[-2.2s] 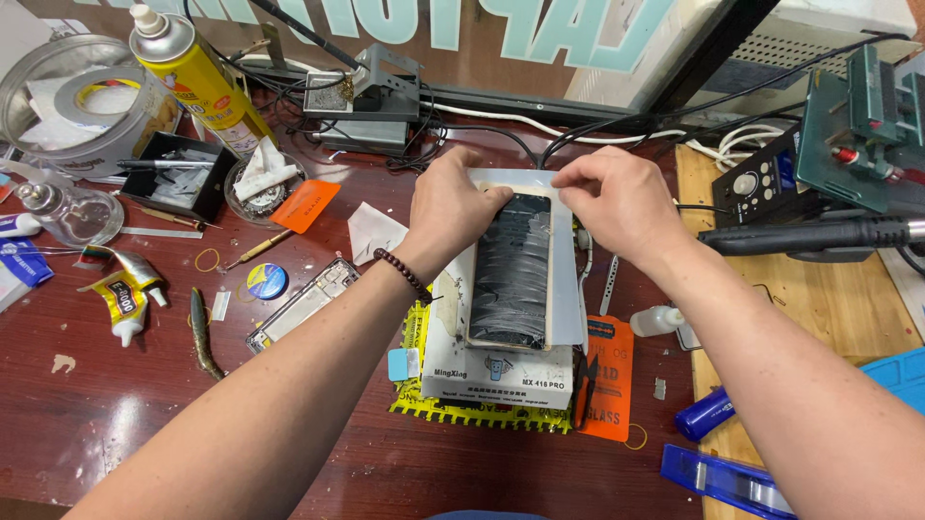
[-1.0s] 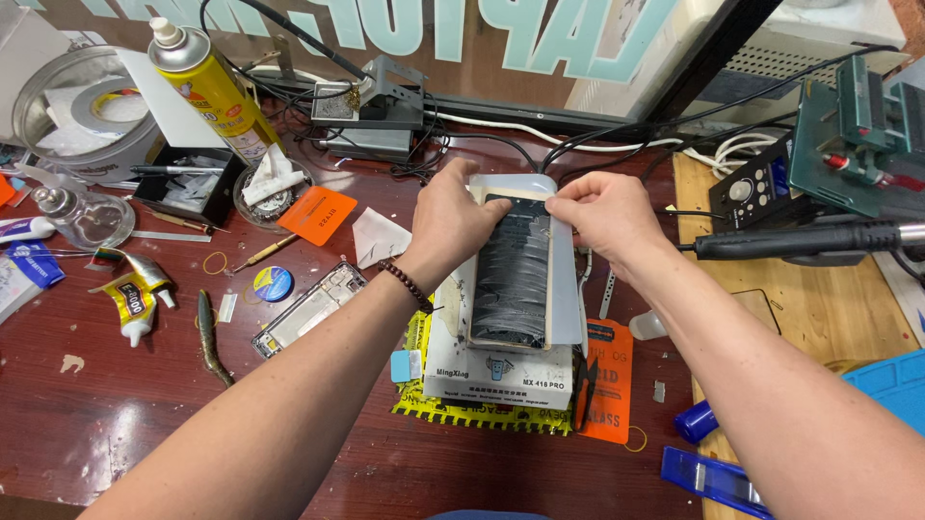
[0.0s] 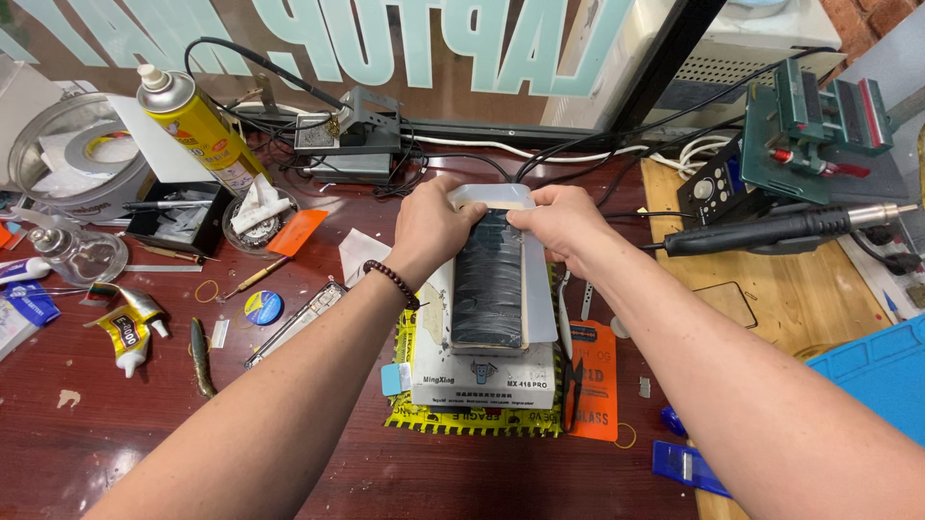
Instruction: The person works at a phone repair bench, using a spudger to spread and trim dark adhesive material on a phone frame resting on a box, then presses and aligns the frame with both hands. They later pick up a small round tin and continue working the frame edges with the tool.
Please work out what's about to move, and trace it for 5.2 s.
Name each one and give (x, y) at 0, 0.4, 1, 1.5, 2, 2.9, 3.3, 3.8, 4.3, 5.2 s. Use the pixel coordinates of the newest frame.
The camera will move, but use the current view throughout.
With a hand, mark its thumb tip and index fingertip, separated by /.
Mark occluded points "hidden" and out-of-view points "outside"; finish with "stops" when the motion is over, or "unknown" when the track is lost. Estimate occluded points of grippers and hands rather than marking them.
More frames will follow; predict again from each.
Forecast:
phone screen panel with dark adhesive: (488, 279) (489, 277) (490, 276) (490, 273) (493, 268) (497, 262) stops
left hand: (482, 209)/(460, 184) (499, 212)/(453, 174) (482, 200)/(455, 191) (424, 199)/(421, 194) (418, 224)/(419, 217) (528, 285)/(490, 221) (524, 273)/(490, 242) stops
right hand: (511, 216)/(513, 210) (510, 214)/(512, 209) (511, 214)/(515, 209) (521, 207)/(525, 207) (569, 231)/(536, 178) (556, 261)/(517, 208) (560, 253)/(516, 198) (557, 246)/(514, 213) (568, 262)/(519, 217) (565, 267)/(524, 210)

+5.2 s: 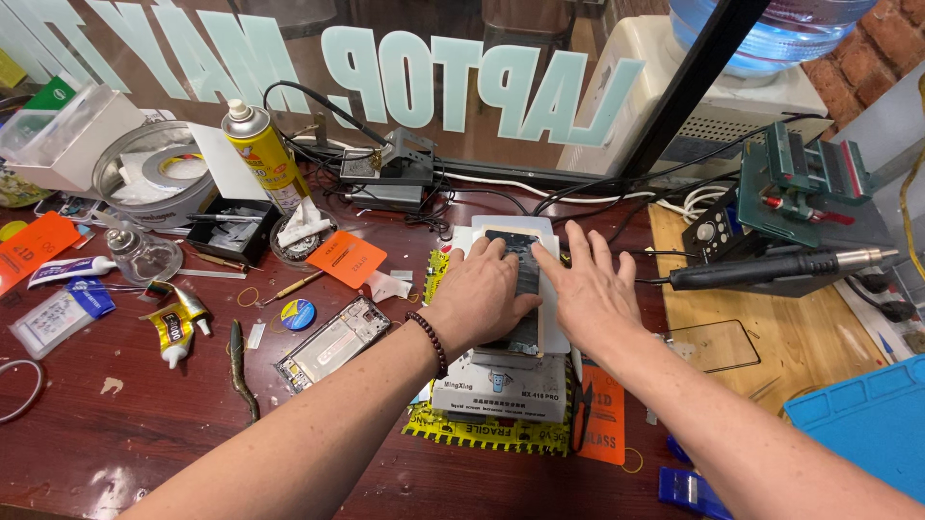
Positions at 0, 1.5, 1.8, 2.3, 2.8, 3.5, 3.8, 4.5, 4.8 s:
left hand: (536, 304)/(508, 273) (536, 309)/(508, 273) (535, 307)/(509, 271) (535, 308)/(509, 268) (535, 307)/(508, 270) (535, 307)/(508, 266) (530, 305)/(507, 274) (541, 318)/(521, 261) (548, 299)/(519, 235)
right hand: (575, 302)/(538, 246) (575, 291)/(535, 234) (580, 298)/(528, 249) (567, 288)/(525, 242) (579, 286)/(527, 238) (575, 296)/(524, 250) (573, 268)/(562, 230) (537, 260)/(577, 242) (533, 249)/(578, 233)

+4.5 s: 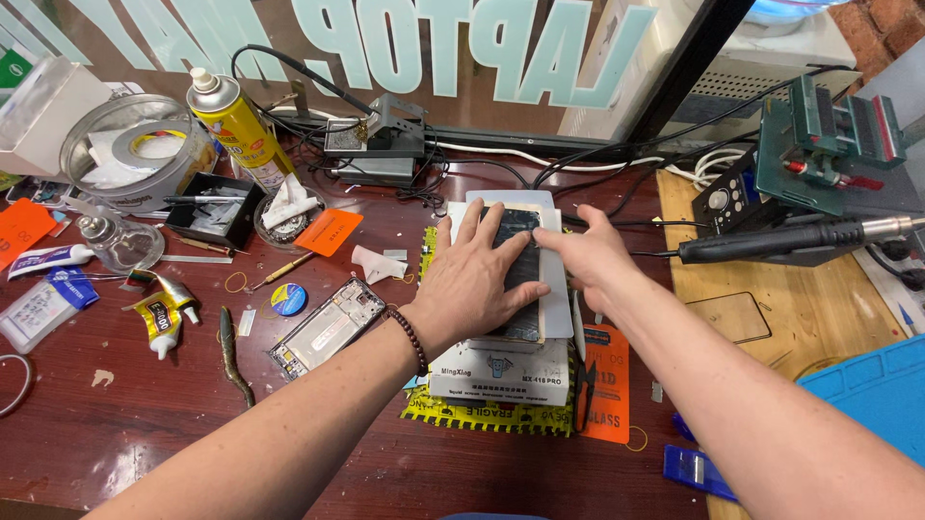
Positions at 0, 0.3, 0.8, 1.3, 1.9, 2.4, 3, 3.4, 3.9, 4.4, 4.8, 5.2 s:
left hand: (544, 294)/(522, 234) (550, 273)/(519, 207) (552, 301)/(530, 231) (549, 288)/(529, 221) (527, 268)/(495, 207) (495, 240)/(445, 198) (509, 259)/(469, 205) (508, 259)/(466, 197) (508, 260)/(469, 202) (507, 255)/(476, 207) (514, 236)/(458, 198) (512, 237)/(459, 195)
right hand: (538, 232)/(580, 211) (534, 221)/(581, 201) (537, 211)/(585, 199) (548, 231)/(588, 205) (534, 231)/(582, 197) (530, 231)/(581, 199) (536, 228)/(584, 187) (528, 234)/(583, 196) (522, 226)/(578, 190) (519, 228)/(572, 183) (536, 223)/(584, 185) (534, 227)/(580, 182)

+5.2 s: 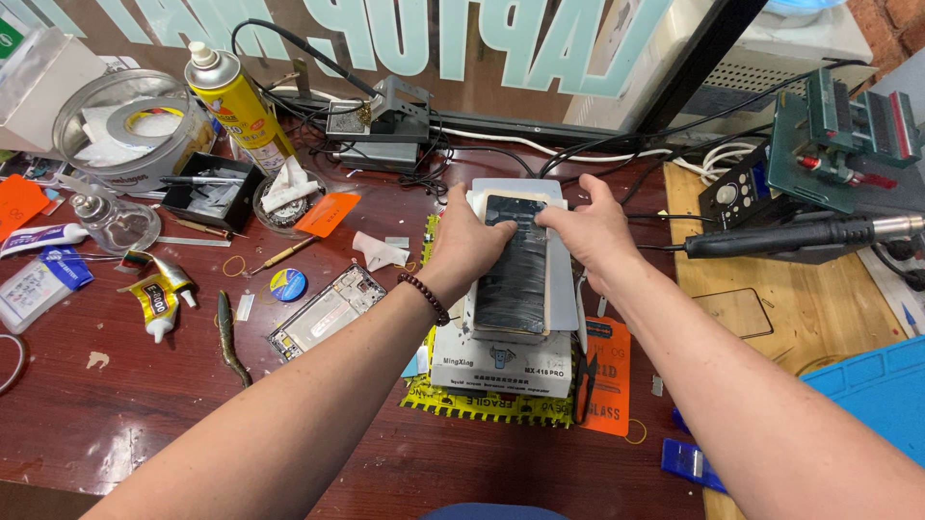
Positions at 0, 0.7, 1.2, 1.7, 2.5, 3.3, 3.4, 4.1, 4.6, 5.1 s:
left hand: (513, 227)/(461, 183) (511, 232)/(465, 186) (506, 231)/(464, 201) (500, 237)/(459, 203) (482, 239)/(453, 196) (525, 270)/(505, 217) (526, 270)/(505, 216) (530, 272)/(511, 218) (531, 270)/(495, 226) (528, 272)/(497, 228)
right hand: (537, 217)/(584, 173) (534, 222)/(582, 182) (529, 224)/(580, 186) (574, 255)/(528, 214) (573, 233)/(546, 190) (573, 257)/(526, 206) (579, 264)/(531, 218) (576, 275)/(536, 219) (574, 272)/(537, 218) (565, 246)/(529, 221)

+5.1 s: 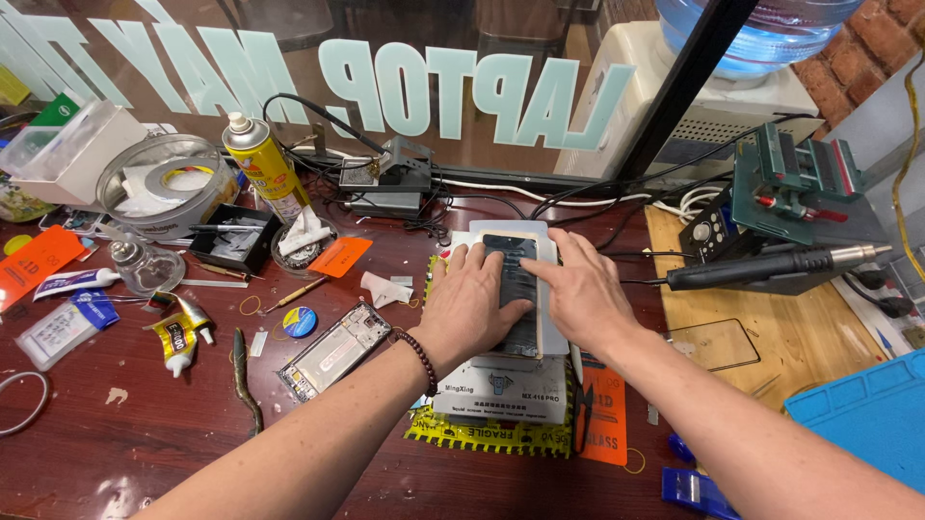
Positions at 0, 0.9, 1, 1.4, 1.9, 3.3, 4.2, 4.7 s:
left hand: (526, 310)/(495, 269) (529, 312)/(496, 258) (526, 314)/(494, 270) (528, 313)/(495, 265) (504, 300)/(478, 250) (501, 291)/(459, 260) stops
right hand: (560, 285)/(525, 262) (577, 295)/(529, 247) (576, 298)/(532, 258) (564, 281)/(523, 244) (564, 289)/(526, 252) (535, 263)/(567, 250) (533, 253)/(567, 252) (535, 252)/(568, 245)

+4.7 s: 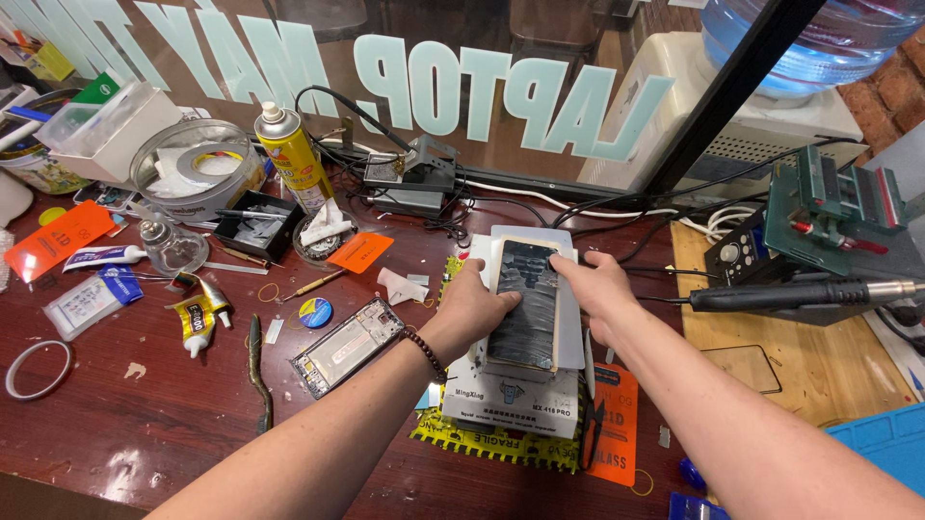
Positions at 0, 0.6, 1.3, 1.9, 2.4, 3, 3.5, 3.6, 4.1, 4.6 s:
left hand: (518, 297)/(478, 262) (518, 298)/(478, 262) (521, 297)/(482, 264) (521, 296)/(483, 262) (524, 294)/(489, 265) (526, 292)/(488, 264) (526, 294)/(497, 271) stops
right hand: (553, 260)/(587, 255) (547, 261)/(588, 249) (551, 271)/(593, 259) (556, 278)/(594, 255) (547, 274)/(586, 253) (556, 262)/(589, 237) (556, 264)/(592, 236) (552, 259)/(593, 238) (551, 257)/(585, 238) (553, 258)/(593, 236)

